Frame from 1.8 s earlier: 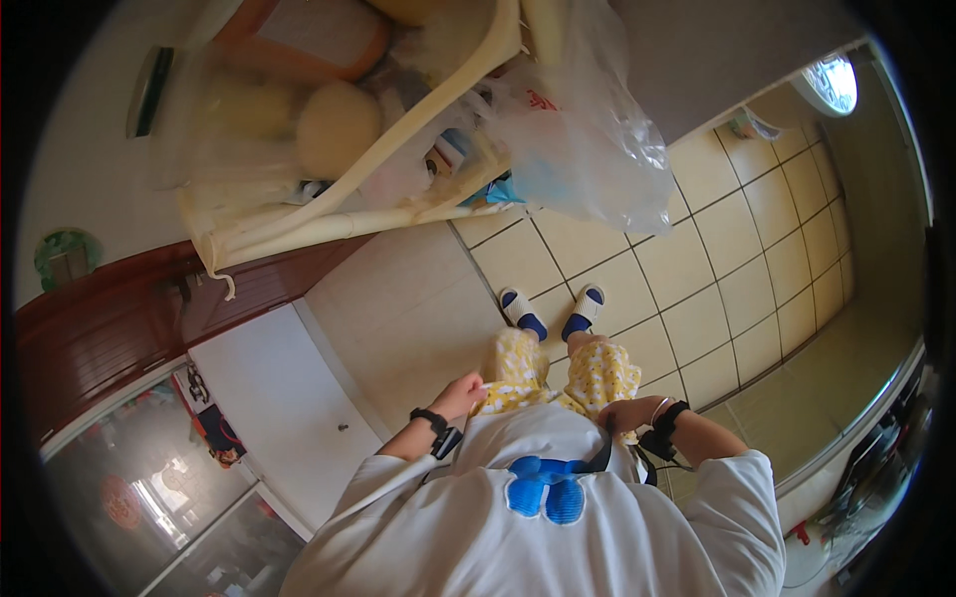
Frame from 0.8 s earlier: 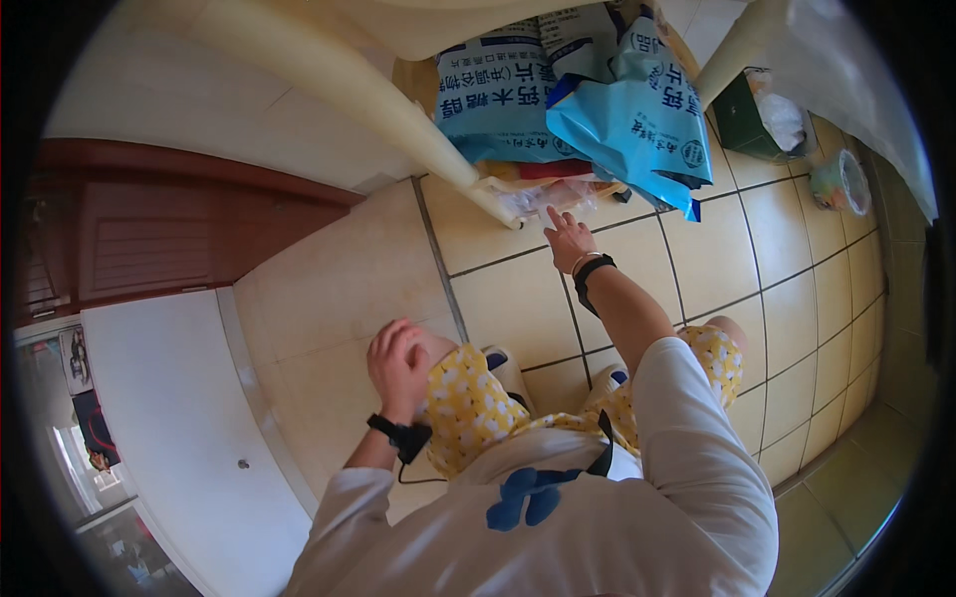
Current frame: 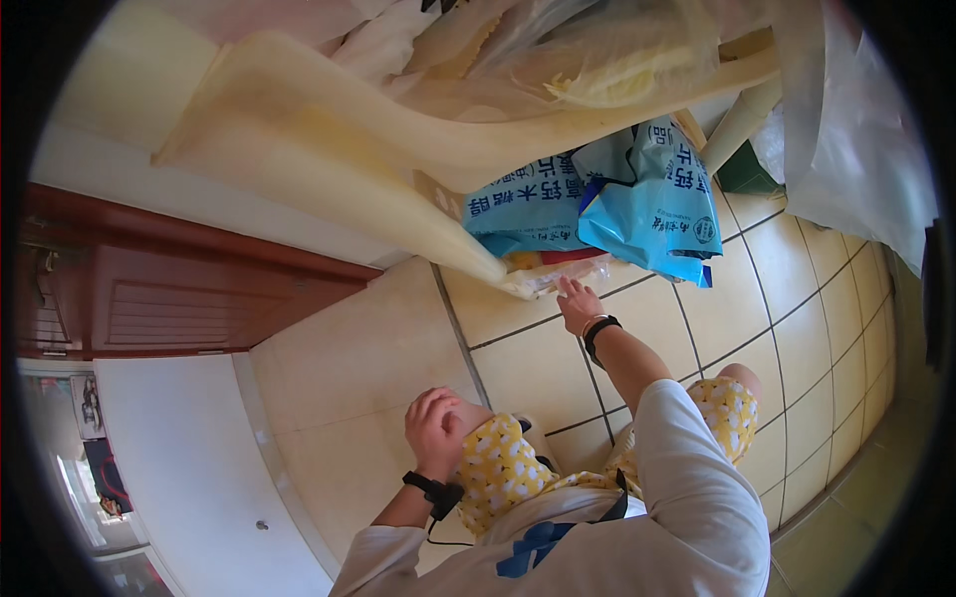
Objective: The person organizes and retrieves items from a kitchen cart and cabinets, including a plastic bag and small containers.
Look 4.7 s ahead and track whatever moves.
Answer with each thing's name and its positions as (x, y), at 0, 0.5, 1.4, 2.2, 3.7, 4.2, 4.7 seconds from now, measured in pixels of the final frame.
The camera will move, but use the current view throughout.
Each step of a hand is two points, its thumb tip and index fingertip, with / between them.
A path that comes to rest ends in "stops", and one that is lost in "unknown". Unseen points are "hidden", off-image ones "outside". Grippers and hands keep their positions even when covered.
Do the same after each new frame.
thin white plastic bag with red print: (351, 30) (351, 30) (351, 30) hidden outside hidden hidden
left hand: (452, 415)/(456, 405) (451, 384)/(455, 378) (474, 386)/(434, 319) (435, 396)/(399, 330) (417, 419)/(389, 377) (426, 425)/(400, 384) (433, 427)/(410, 388)
right hand: (568, 309)/(564, 301) (644, 352)/(628, 344) (629, 96)/outside unknown

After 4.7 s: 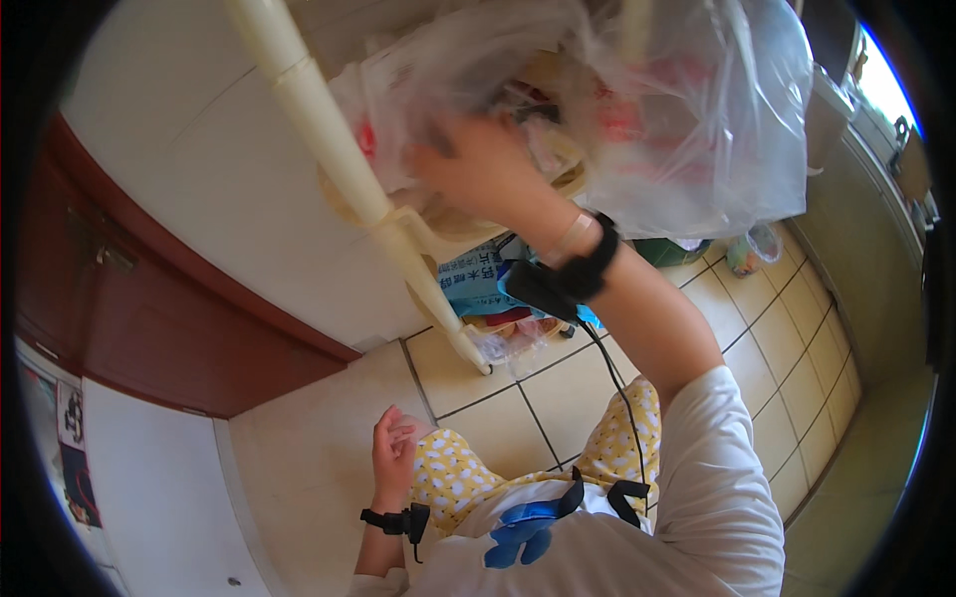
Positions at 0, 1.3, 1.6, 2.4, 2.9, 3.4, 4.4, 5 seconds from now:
thin white plastic bag with red print: (418, 78) (393, 155) stops
blue oatmeal bag with folded top: (533, 292) (533, 292) (533, 292) (530, 253) (531, 231) (533, 253) stops
flat blue oatmeal bag: (475, 281) (475, 281) (475, 281) (475, 281) (475, 281) (475, 281) (537, 252) (506, 259)
left hand: (410, 442)/(393, 411) (432, 435)/(418, 407) (437, 430)/(425, 400) (466, 398)/(454, 364) (482, 387)/(473, 355) (481, 371)/(466, 343) (496, 361)/(460, 317) (499, 360)/(455, 319)
right hand: (425, 154)/(439, 129) (524, 228)/(513, 207) (528, 106)/(540, 68) (556, 282)/(559, 230) (568, 253)/(560, 221) (523, 334)/(508, 294) (558, 221)/(556, 195) (537, 242)/(525, 221)

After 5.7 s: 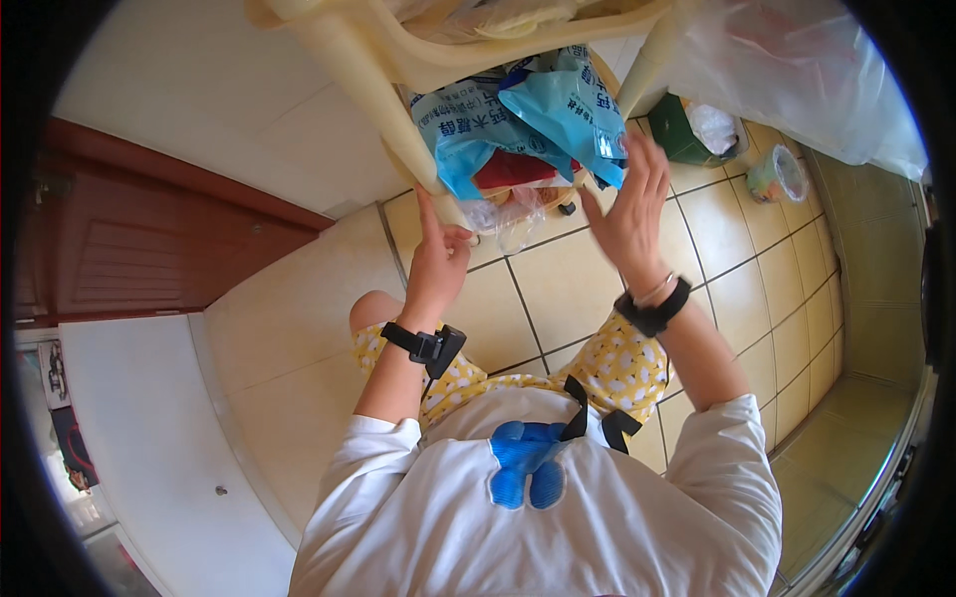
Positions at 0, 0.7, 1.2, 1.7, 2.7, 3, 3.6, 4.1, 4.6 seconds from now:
blue oatmeal bag with folded top: (571, 107) (570, 65) (551, 76) (530, 99) (491, 87) (472, 82) (502, 122) stops
left hand: (462, 244)/(418, 188) (454, 243)/(416, 190) (444, 243)/(409, 192) (439, 242)/(415, 191) (438, 242)/(408, 191) (442, 241)/(411, 190) (421, 235)/(400, 214) (461, 324)/(453, 305) (458, 350)/(445, 326)
right hand: (589, 187)/(609, 138) (613, 89)/(606, 53) (496, 109)/(502, 92) (552, 144)/(555, 83) (490, 101)/(494, 47) (479, 97)/(495, 42) (587, 287)/(591, 276) (529, 235)/(532, 201) (491, 247)/(493, 224)

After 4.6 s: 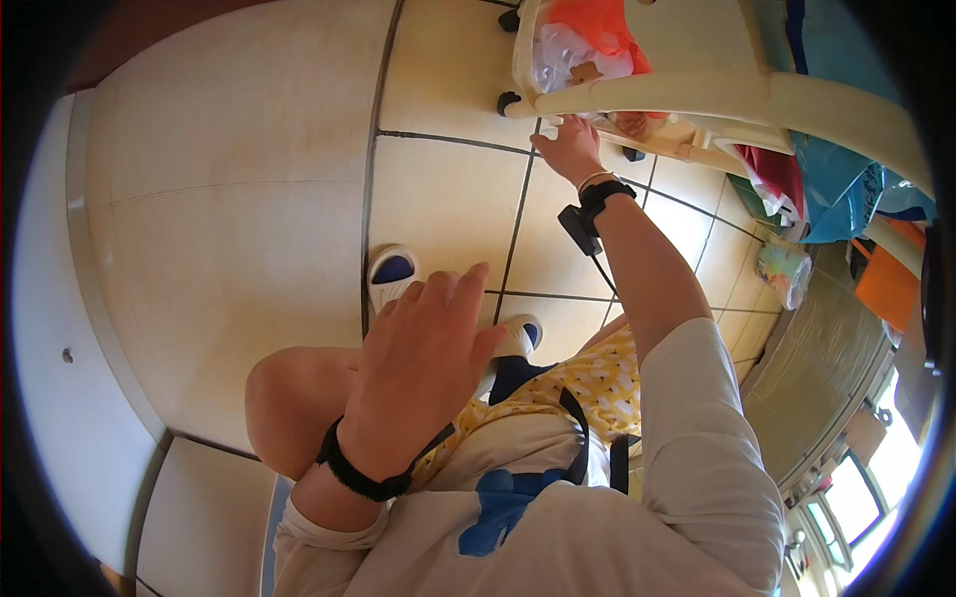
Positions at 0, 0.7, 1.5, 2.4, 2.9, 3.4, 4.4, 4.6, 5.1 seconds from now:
small clear bag of nuts: (639, 125) (639, 125) (639, 122) (651, 125) (624, 228) (655, 258) (785, 312) (835, 327) hidden
left hand: (491, 332)/(480, 273) (458, 375)/(434, 318) (469, 377)/(447, 319) (484, 362)/(471, 306) (590, 301)/(564, 213) (648, 302)/(670, 246) (511, 235)/(531, 176) (504, 250)/(519, 191) (507, 263)/(500, 262)
right hand: (537, 139)/(554, 111) (645, 76)/(658, 72) (655, 104)/(659, 95) (708, 109)/(693, 103) (676, 206)/(657, 194) (722, 248)/(710, 243) (792, 322)/(788, 307) (831, 339)/(829, 327) (712, 278)/(712, 273)

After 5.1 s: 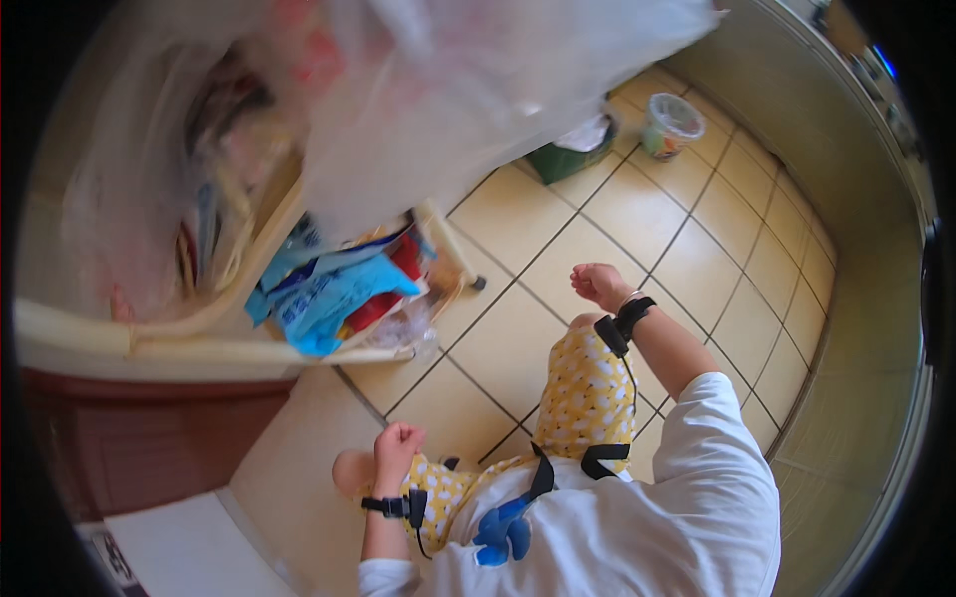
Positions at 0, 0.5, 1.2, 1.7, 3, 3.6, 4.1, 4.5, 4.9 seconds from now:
red plastic bag: (348, 320) (348, 320) (348, 320) (358, 311) (386, 304) (398, 291) (404, 283) (386, 303) (399, 286)
left hand: (420, 430)/(417, 432) (364, 428)/(357, 423) (424, 475)/(405, 457) (432, 485)/(412, 468) unknown
right hand: (583, 271)/(577, 269) (472, 346)/(471, 342) (429, 279)/(426, 269) (412, 291)/(409, 278) (416, 324)/(412, 313) (445, 339)/(423, 327) (409, 296)/(409, 287) (412, 320)/(405, 310) (412, 299)/(393, 289)

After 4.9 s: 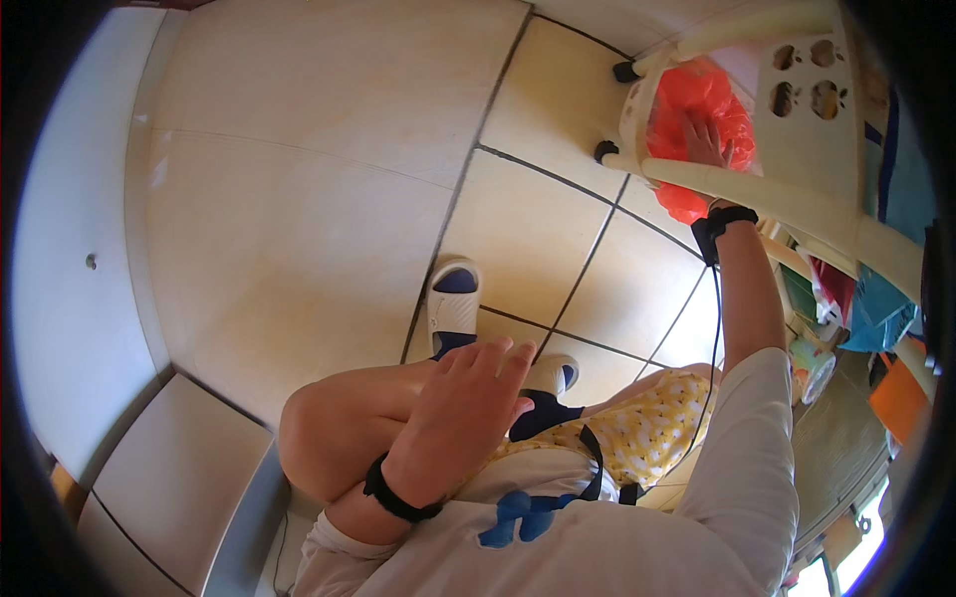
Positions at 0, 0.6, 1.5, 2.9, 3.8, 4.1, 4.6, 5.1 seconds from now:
red plastic bag: (699, 131) (677, 159) (677, 159) (677, 159) (677, 159) (677, 159) hidden hidden
left hand: (526, 403)/(527, 349) (561, 384)/(566, 351) (486, 255)/(510, 204) (767, 465)/(771, 452) (766, 506)/(766, 493) (780, 424)/(770, 404) (704, 463)/(708, 449) (595, 556)/(595, 550)
right hand: (680, 148)/(688, 119) (704, 294)/(716, 258) (690, 396)/(708, 381) (494, 596)/(486, 583) outside/(388, 591) outside outside (228, 522)/(219, 507)

